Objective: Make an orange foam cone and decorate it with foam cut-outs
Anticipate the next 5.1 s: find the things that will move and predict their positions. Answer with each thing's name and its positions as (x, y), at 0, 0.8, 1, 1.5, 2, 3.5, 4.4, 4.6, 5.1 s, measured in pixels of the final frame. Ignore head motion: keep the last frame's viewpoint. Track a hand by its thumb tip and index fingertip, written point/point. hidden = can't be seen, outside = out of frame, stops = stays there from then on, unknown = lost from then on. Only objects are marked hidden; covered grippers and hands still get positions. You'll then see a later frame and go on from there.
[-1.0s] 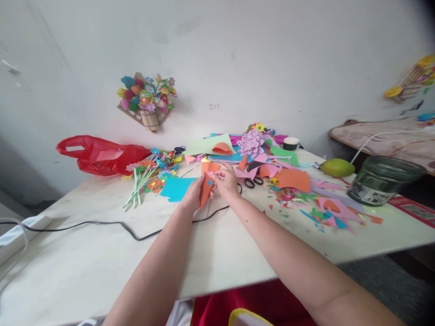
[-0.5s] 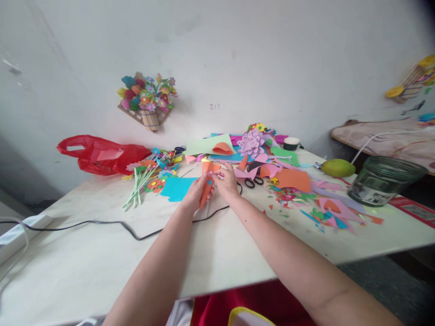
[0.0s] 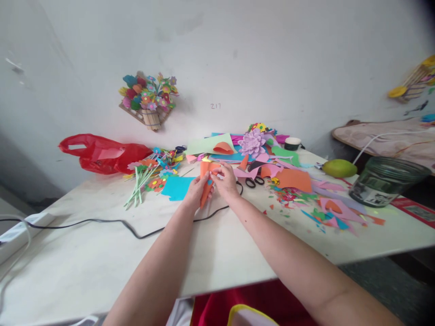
orange foam cone: (205, 183) (206, 183) (206, 183) (205, 183) (202, 182) (200, 188) (198, 191) stops
small pink foam cut-out: (211, 174) (211, 174) (211, 174) (209, 178) (205, 180) hidden (202, 183) (202, 180) (200, 177)
left hand: (209, 173)/(211, 180) (210, 172)/(213, 179) (210, 172)/(213, 179) (206, 171)/(212, 180) (198, 170)/(207, 181) (194, 177)/(191, 184) unknown
right hand: (212, 174)/(213, 173) (212, 173)/(212, 175) (213, 173)/(211, 176) (212, 175)/(210, 176) (212, 182)/(203, 179) (210, 179)/(210, 181) (210, 181)/(206, 179) (221, 177)/(216, 173) (226, 178)/(223, 175)

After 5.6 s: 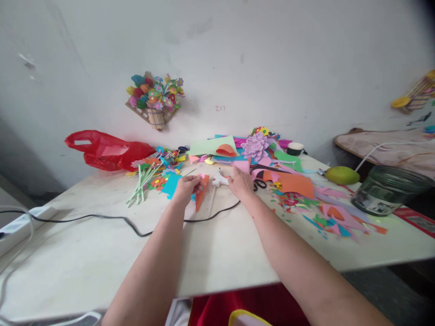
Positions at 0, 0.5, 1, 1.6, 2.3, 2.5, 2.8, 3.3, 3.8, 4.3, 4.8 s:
white hot glue gun: (219, 181) (218, 180) (221, 176) (225, 170) stops
long pink foam offcut: (245, 168) (255, 182) stops
right hand: (231, 177)/(234, 167) (228, 185)/(223, 177) unknown

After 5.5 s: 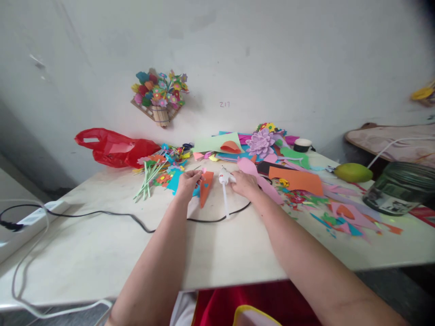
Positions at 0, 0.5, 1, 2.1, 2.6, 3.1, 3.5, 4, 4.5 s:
small pink foam cut-out: (204, 171) (210, 171) (216, 176) (218, 181) (218, 182) (218, 183) (216, 183) (216, 182) (218, 177)
left hand: (205, 172)/(203, 177) (209, 173)/(207, 177) (215, 177)/(212, 184) (215, 182)/(213, 187) (215, 183)/(214, 188) (214, 184)/(213, 188) (213, 185)/(213, 188) (212, 184)/(214, 186) (208, 179)/(195, 177)
right hand: (230, 183)/(231, 178) (230, 180)/(231, 176) (222, 174)/(223, 179) (222, 178)/(221, 179) (221, 180)/(221, 181) (220, 181)/(220, 183) (219, 183)/(219, 183) (219, 182)/(221, 183) (218, 175)/(221, 177)

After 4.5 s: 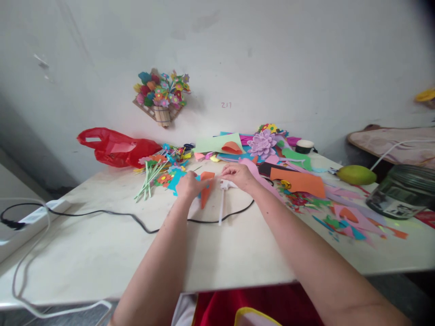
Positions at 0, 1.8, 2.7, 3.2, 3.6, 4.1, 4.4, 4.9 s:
orange foam cone: (207, 187) (208, 182) (208, 183) (208, 183) (208, 183) (206, 178) (204, 177) (195, 175)
left hand: (209, 180)/(196, 177) (206, 170)/(213, 181) (207, 171)/(215, 182) (207, 172)/(216, 181) (207, 172)/(215, 181) (201, 169)/(213, 175) (199, 170)/(211, 173) (189, 168)/(199, 171)
right hand: (220, 176)/(222, 178) (215, 179)/(218, 173) (217, 178)/(217, 173) (218, 177)/(215, 169) (217, 177)/(216, 172) (215, 158)/(216, 159) (216, 164)/(216, 168) (221, 191)/(218, 190)

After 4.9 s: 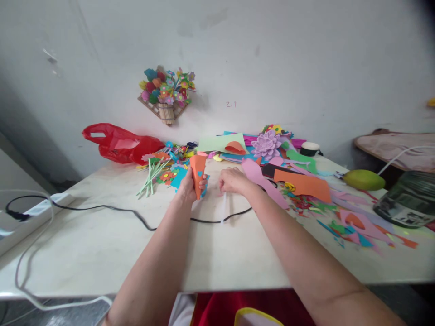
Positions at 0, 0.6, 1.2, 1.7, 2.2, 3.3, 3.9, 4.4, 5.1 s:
white hot glue gun: (229, 185) (229, 185) (229, 185) (229, 184) (228, 184) (226, 165) stops
right hand: (223, 191)/(221, 190) (219, 190)/(218, 191) (222, 187)/(219, 188) (222, 185)/(218, 188) (240, 188)/(237, 183) (224, 176)/(229, 176) stops

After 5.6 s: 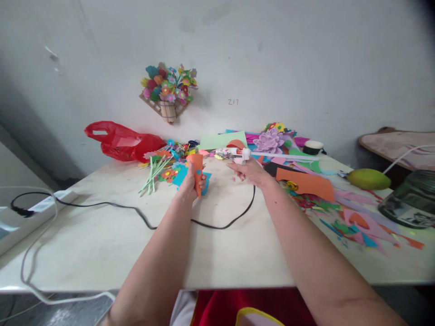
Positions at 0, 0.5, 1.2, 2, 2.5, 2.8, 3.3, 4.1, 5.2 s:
orange foam cone: (196, 173) (204, 173) (209, 175) (176, 166) (194, 167) (202, 169) (209, 172) (207, 171) (211, 178)
white hot glue gun: (236, 155) (237, 149) (234, 148) (233, 164) (229, 179) (230, 183) stops
left hand: (191, 160)/(204, 168) (216, 176)/(212, 169) (219, 178)/(217, 172) (191, 168)/(186, 166) (208, 172)/(202, 167) (215, 178)/(209, 170) (220, 185)/(214, 178) (218, 177)/(215, 174) (207, 167)/(219, 180)
right hand: (227, 165)/(235, 168) (227, 154)/(228, 161) (227, 154)/(226, 161) (231, 171)/(233, 165) (235, 180)/(234, 175) (229, 171)/(228, 173) (223, 181)/(222, 182) (222, 181)/(223, 182) (220, 176)/(222, 177)

